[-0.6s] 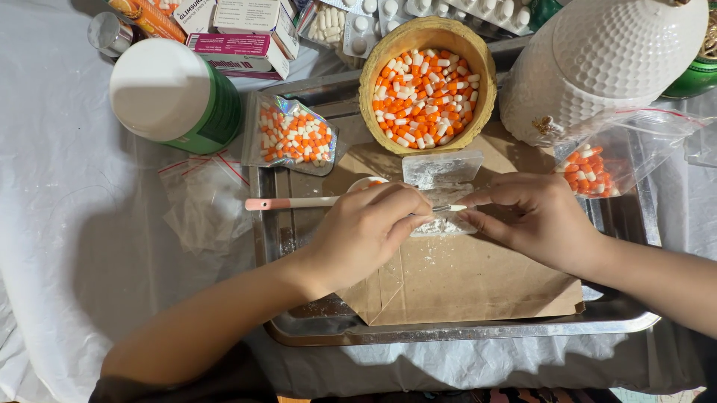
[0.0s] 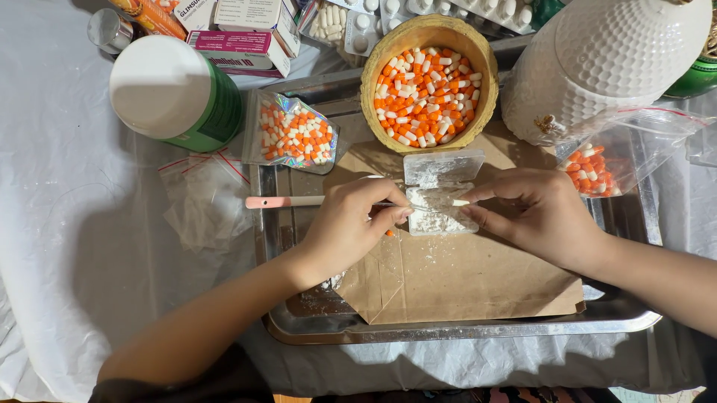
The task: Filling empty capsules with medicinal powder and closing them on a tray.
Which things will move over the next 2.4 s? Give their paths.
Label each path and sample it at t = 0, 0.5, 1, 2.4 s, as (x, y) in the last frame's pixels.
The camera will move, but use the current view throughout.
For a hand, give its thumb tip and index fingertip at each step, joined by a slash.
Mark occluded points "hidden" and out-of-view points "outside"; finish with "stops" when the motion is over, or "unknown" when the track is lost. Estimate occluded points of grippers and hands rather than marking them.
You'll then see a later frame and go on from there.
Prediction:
left hand: (407, 211)/(400, 208) (403, 210)/(401, 204) (424, 213)/(418, 208) (406, 205)/(400, 200)

